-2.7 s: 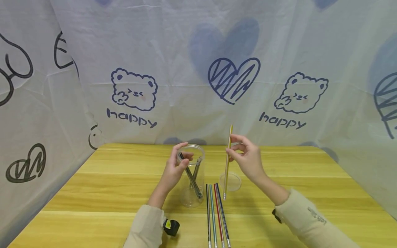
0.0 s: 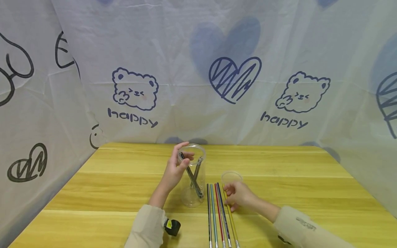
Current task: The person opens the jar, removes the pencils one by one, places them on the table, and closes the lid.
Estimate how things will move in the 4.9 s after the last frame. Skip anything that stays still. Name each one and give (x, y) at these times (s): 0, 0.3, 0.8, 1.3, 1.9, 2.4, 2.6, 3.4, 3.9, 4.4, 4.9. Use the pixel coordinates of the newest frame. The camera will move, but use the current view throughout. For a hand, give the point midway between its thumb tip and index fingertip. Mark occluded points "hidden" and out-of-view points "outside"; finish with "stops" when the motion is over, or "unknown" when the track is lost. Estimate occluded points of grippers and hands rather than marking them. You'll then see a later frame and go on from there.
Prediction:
right hand: (221, 193) (220, 192) (220, 192) (221, 182) (220, 168) (219, 159) (215, 155) (201, 152) (195, 155) (192, 160) (194, 162)

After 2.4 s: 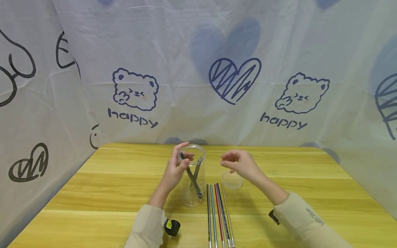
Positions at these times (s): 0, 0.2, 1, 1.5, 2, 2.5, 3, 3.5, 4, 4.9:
black pencil: (196, 172) (196, 172) (196, 172) (196, 172) (196, 172) (196, 173) (198, 172) (197, 169) (199, 167) (201, 152)
right hand: (219, 159) (215, 156) (201, 152) (195, 156) (192, 161) (194, 162) (195, 160) (198, 156) (198, 150) (205, 131)

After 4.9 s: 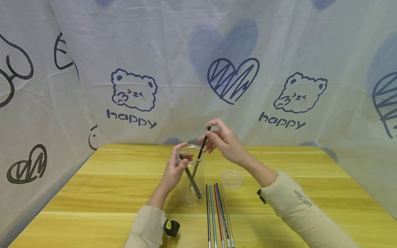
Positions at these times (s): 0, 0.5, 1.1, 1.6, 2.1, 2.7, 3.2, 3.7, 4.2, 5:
black pencil: (200, 152) (204, 145) (212, 134) (219, 127) (228, 127) (227, 140) (228, 153) (231, 161) (231, 169) (234, 189)
right hand: (204, 131) (206, 127) (218, 123) (222, 115) (225, 114) (223, 129) (225, 137) (227, 145) (227, 153) (227, 169)

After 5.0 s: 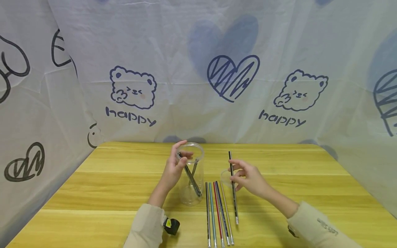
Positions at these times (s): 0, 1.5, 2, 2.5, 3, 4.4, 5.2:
black pencil: (233, 187) (235, 215) (236, 215) (234, 212) stops
right hand: (226, 167) (225, 191) (224, 191) (223, 190) (223, 190) (219, 160) (206, 147)

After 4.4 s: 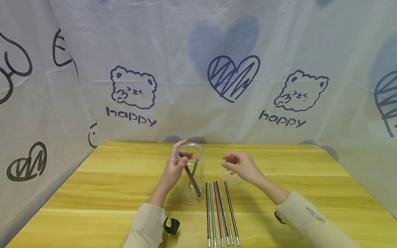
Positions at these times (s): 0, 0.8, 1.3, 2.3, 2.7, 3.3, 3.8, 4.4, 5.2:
blue and silver striped pencil: (194, 172) (194, 172) (194, 172) (194, 172) (193, 172) (192, 169) (193, 167) (199, 161) (208, 137)
right hand: (219, 160) (206, 147) (197, 150) (192, 162) (192, 162) (193, 159) (195, 155) (200, 140) (206, 124)

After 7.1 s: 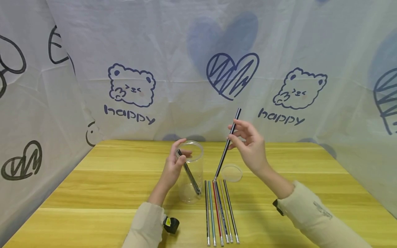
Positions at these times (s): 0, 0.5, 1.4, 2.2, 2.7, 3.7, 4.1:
blue and silver striped pencil: (228, 145) (231, 160) (235, 183) (235, 204) (237, 210) stops
right hand: (228, 129) (229, 141) (229, 160) (228, 178) (229, 186) (228, 189) (228, 182)

